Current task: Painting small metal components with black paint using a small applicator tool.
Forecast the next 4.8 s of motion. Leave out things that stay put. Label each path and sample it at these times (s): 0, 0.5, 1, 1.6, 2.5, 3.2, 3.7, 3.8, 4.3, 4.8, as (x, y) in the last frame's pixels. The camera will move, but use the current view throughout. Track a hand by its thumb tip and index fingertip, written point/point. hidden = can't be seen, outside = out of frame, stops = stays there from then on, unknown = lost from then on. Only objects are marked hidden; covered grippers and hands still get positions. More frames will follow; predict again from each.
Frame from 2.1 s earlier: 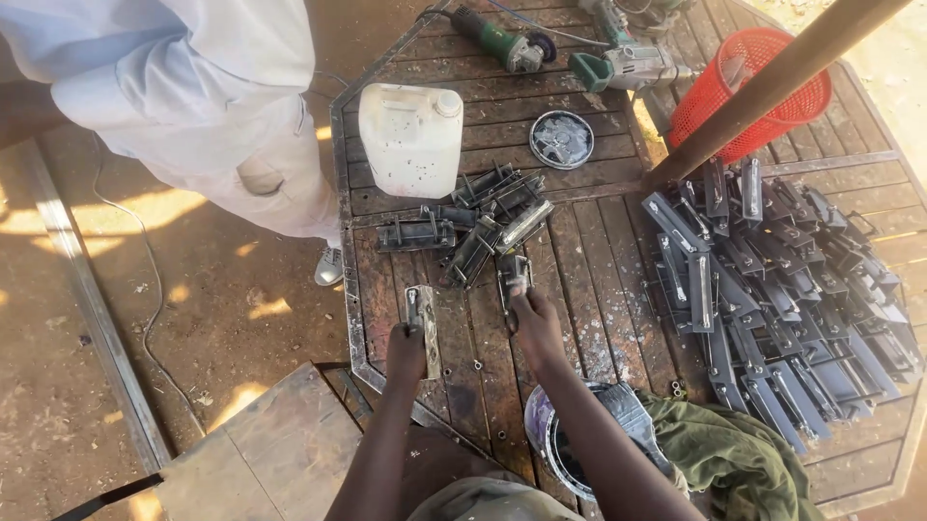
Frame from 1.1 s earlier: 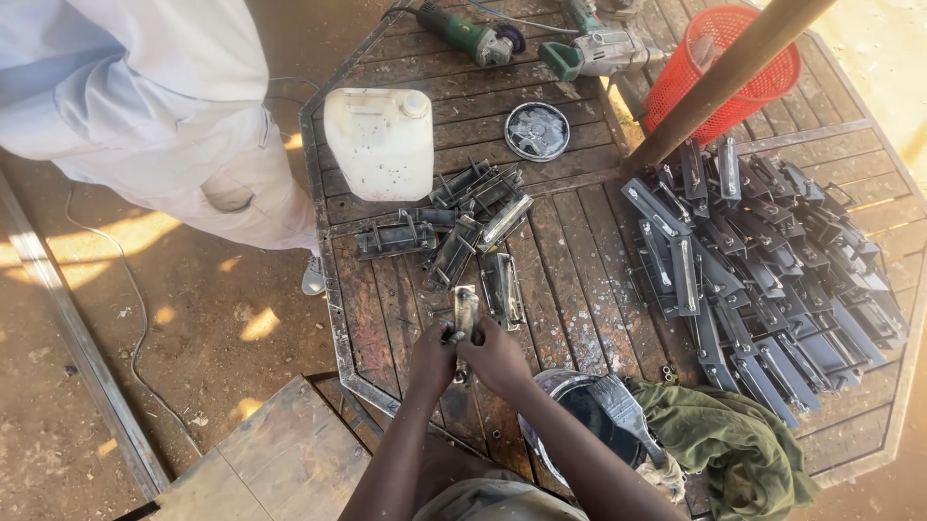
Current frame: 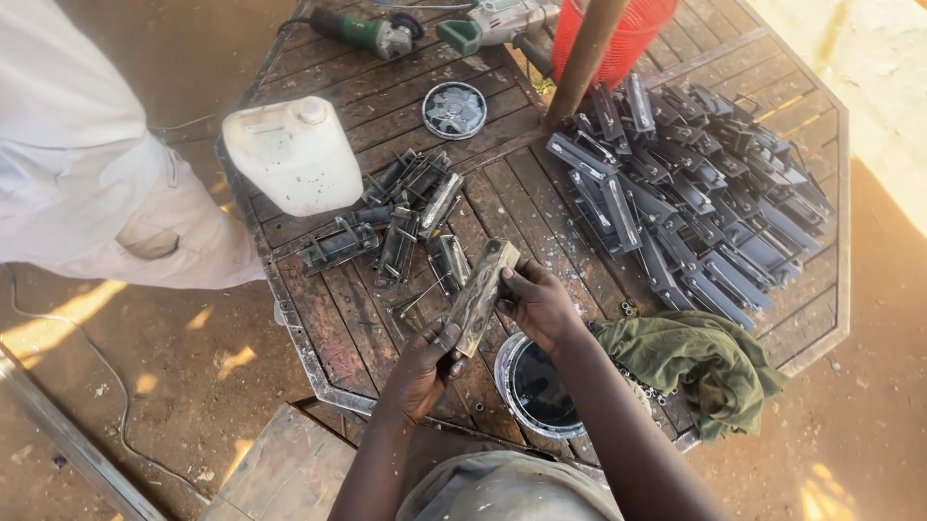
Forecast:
metal angle bracket with holes: (479, 300) (508, 299) (463, 301) (438, 321) (428, 348) (513, 335) (517, 356) (522, 359) (522, 361) (537, 353)
paintbrush with rag-wrapped handle: (632, 391) (610, 376) (590, 362) (579, 387) (561, 363) (605, 393) (605, 395) (610, 392) (599, 373) (586, 396)
left hand: (456, 326)/(468, 330) (468, 306)/(475, 329) (440, 317)/(448, 335) (412, 323)/(418, 333) (412, 353)/(412, 358) (475, 338)/(480, 346) (473, 360)/(479, 364) (477, 361)/(487, 372) (486, 357)/(494, 370) (490, 366)/(500, 373)
right hand: (507, 273)/(504, 269) (542, 291)/(540, 291) (606, 395)/(618, 382) (591, 404)/(587, 378) (572, 359)/(567, 353) (610, 402)/(606, 398) (633, 408)/(626, 399) (630, 409)/(627, 398) (620, 384)/(620, 375) (582, 422)/(584, 407)

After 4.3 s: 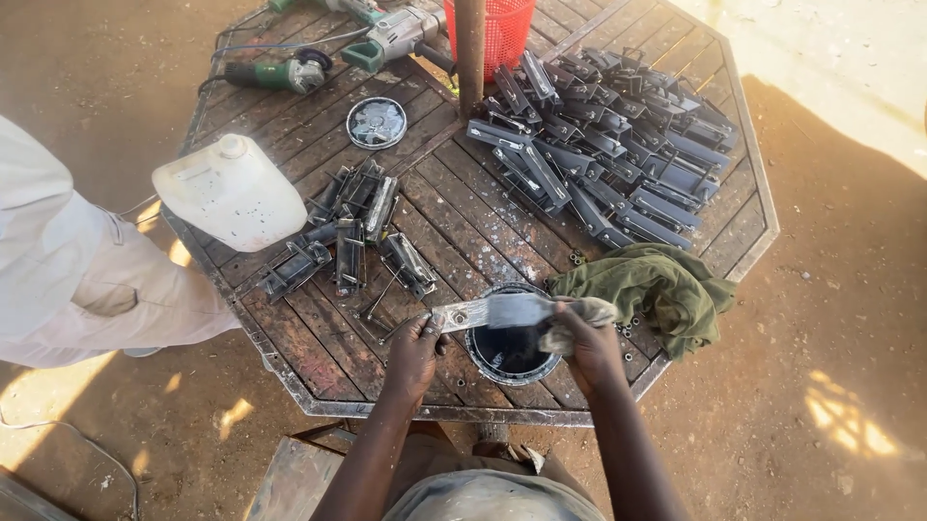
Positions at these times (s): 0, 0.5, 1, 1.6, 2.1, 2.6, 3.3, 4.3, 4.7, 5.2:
metal angle bracket with holes: (472, 314) (481, 301) (487, 314) (486, 315) (486, 315) (493, 318) (520, 352) (435, 304) (463, 317) (504, 333)
paintbrush with rag-wrapped handle: (547, 310) (534, 326) (580, 302) (542, 310) (564, 305) (561, 318) (534, 301) (508, 314) (566, 320) (548, 308)
left hand: (438, 318)/(450, 329) (441, 322)/(453, 328) (448, 330)/(459, 330) (444, 321)/(457, 325) (447, 318)/(460, 335) (453, 324)/(464, 339) (478, 354)/(485, 339) (393, 326)/(398, 315) (410, 330)/(422, 324) (448, 340)/(457, 332)
right hand: (556, 305)/(557, 299) (521, 340)/(520, 328) (584, 292)/(583, 293) (543, 305)/(543, 300) (569, 306)/(570, 302) (558, 320)/(560, 317) (531, 298)/(531, 301) (498, 316)/(508, 314) (568, 318)/(568, 321) (564, 308)/(564, 300)

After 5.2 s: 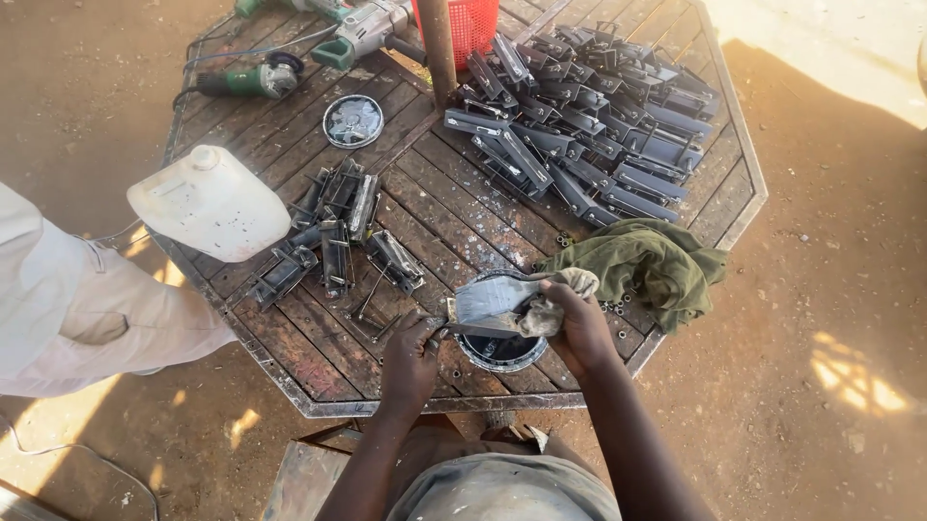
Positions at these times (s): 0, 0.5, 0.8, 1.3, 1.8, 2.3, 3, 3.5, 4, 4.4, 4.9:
metal angle bracket with holes: (485, 321) (474, 312) (471, 303) (470, 298) (460, 298) (470, 301) (462, 299) (450, 308) stops
paintbrush with rag-wrapped handle: (524, 292) (519, 285) (519, 287) (561, 282) (568, 286) (563, 274) (562, 269) (574, 281) (500, 292) (557, 278) (582, 289)
left hand: (430, 332)/(439, 325) (417, 329)/(427, 325) (429, 318)/(436, 319) (407, 317)/(418, 315) (401, 313)/(412, 311) (415, 312)/(426, 308) (407, 314)/(416, 308) (402, 319)/(408, 314) (421, 311)/(426, 312) (408, 309)/(417, 311) (399, 308)/(410, 314)
right hand: (540, 291)/(540, 284) (534, 283)/(532, 275) (533, 286)/(533, 281) (575, 281)/(577, 278) (581, 279)/(583, 279) (579, 273)/(579, 269) (576, 268)/(579, 263) (584, 278)/(585, 278) (500, 293)/(496, 290) (562, 278)/(561, 273) (585, 286)/(583, 287)

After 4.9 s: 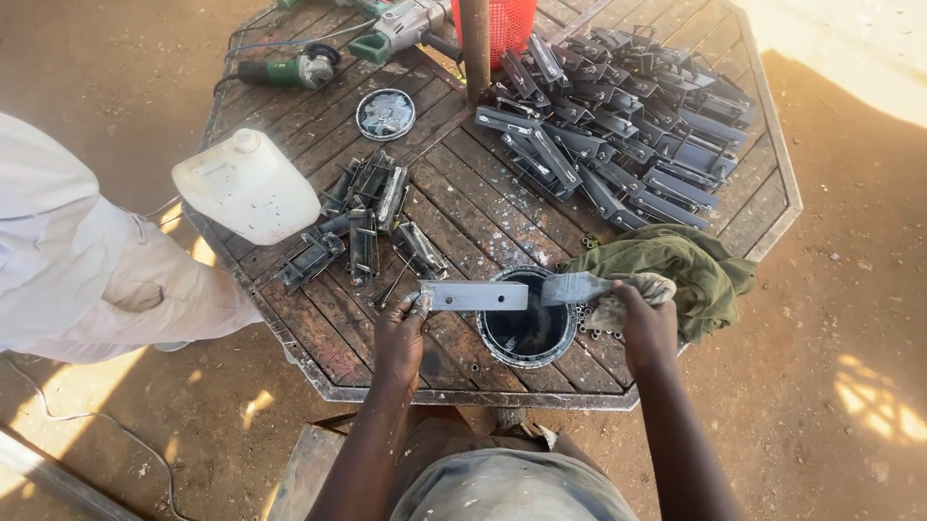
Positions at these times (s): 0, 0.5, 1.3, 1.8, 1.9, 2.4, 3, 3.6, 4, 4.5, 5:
metal angle bracket with holes: (474, 297) (478, 298) (472, 290) (475, 293) (469, 300) (466, 304) (466, 306) (443, 294) (455, 278) (497, 285) (497, 289)
paintbrush with rag-wrapped handle: (605, 288) (532, 292) (616, 308) (519, 321) (512, 318) (495, 311) (486, 293) (511, 302) (531, 291) (551, 284) (539, 269)
left hand: (422, 298)/(431, 305) (438, 302)/(447, 302) (423, 303)/(430, 308) (438, 307)/(442, 320) (448, 308)/(449, 323) (455, 320)/(462, 327) (449, 299)/(452, 307) (401, 317)/(410, 319) (411, 294)/(421, 303) (457, 289)/(461, 300) (452, 296)/(459, 307)
right hand: (608, 285)/(606, 287) (537, 291)/(530, 283) (627, 291)/(623, 303) (488, 327)/(474, 315) (476, 323)/(467, 315) (480, 308)/(486, 304) (481, 301)/(477, 283) (517, 308)/(509, 296) (527, 291)/(530, 289) (568, 268)/(563, 272) (544, 248)/(540, 255)

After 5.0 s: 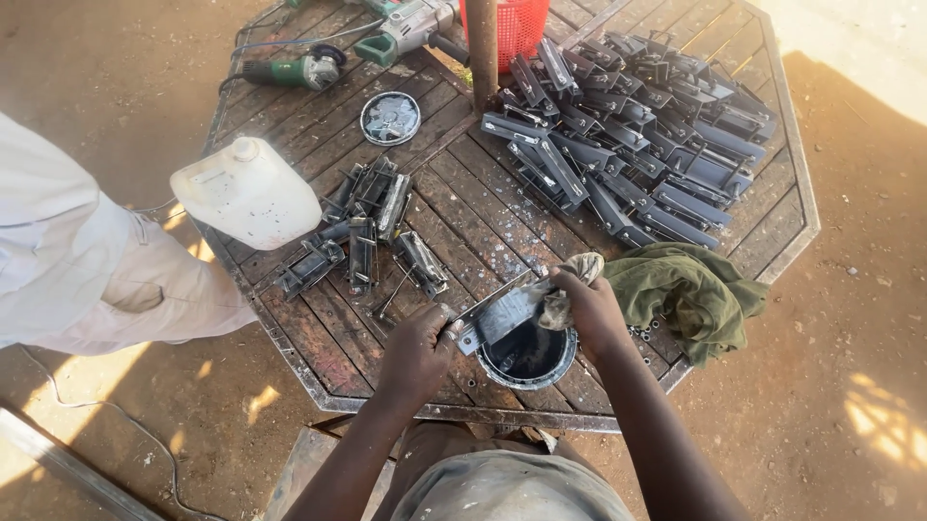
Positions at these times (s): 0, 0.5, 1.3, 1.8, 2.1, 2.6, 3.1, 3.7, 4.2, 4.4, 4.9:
metal angle bracket with holes: (495, 314) (488, 329) (485, 336) (496, 339) (480, 339) (480, 337) (482, 332) (484, 326) (489, 323) stops
paintbrush with rag-wrapped handle: (539, 297) (588, 284) (597, 303) (547, 310) (597, 295) (518, 328) (535, 319) (603, 298) (627, 305) (606, 305) (533, 312)
left hand: (448, 320)/(456, 331) (442, 333)/(442, 346) (435, 336)/(438, 349) (444, 342)/(448, 351) (433, 340)/(437, 352) (435, 328)/(448, 339) (427, 327)/(442, 334) (420, 327)/(435, 331) (427, 326)/(438, 328) (424, 316)/(438, 320) (443, 313)/(454, 326)
right hand: (545, 276)/(541, 281) (588, 270)/(589, 276) (600, 290)/(601, 303) (544, 293)/(545, 304) (605, 281)/(603, 287) (526, 339)/(517, 318) (534, 322)/(529, 319) (610, 298)/(600, 306) (641, 295)/(634, 306) (620, 301)/(613, 302) (538, 312)/(536, 315)

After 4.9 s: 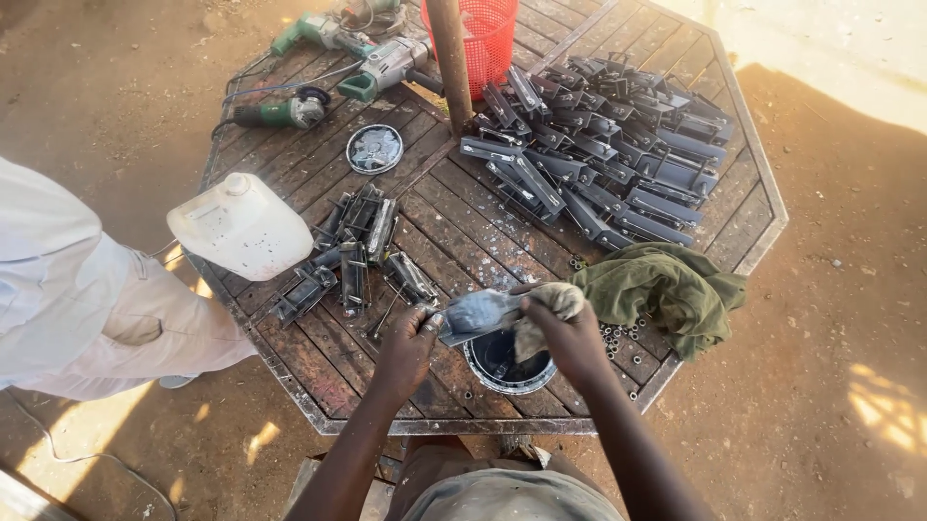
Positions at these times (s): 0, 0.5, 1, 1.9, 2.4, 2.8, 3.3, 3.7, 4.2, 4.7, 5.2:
metal angle bracket with holes: (478, 321) (479, 314) (471, 312) (435, 312) (413, 297) (423, 300) (444, 304) (445, 291) (435, 283) (347, 293) (295, 315)
paintbrush with rag-wrapped handle: (514, 307) (552, 281) (575, 276) (534, 333) (536, 333) (494, 294) (534, 231) (540, 244) (532, 335) (515, 332) (499, 328)
left hand: (432, 319)/(444, 330) (419, 313)/(433, 325) (421, 311)/(432, 314) (401, 343)/(403, 346) (396, 364)/(386, 361) (405, 351)/(395, 355) (422, 353)/(410, 356) (424, 343)/(413, 345) (416, 338)/(405, 342) (347, 349)/(336, 355) (307, 359)/(301, 363)
right hand: (519, 306)/(518, 310) (560, 280)/(559, 270) (580, 269)/(581, 272) (558, 379)/(528, 333) (549, 382)/(530, 337) (514, 285)/(503, 273) (548, 228)/(538, 231) (550, 247)/(548, 248) (552, 378)/(529, 338) (541, 340)/(516, 303) (379, 342)/(386, 338)

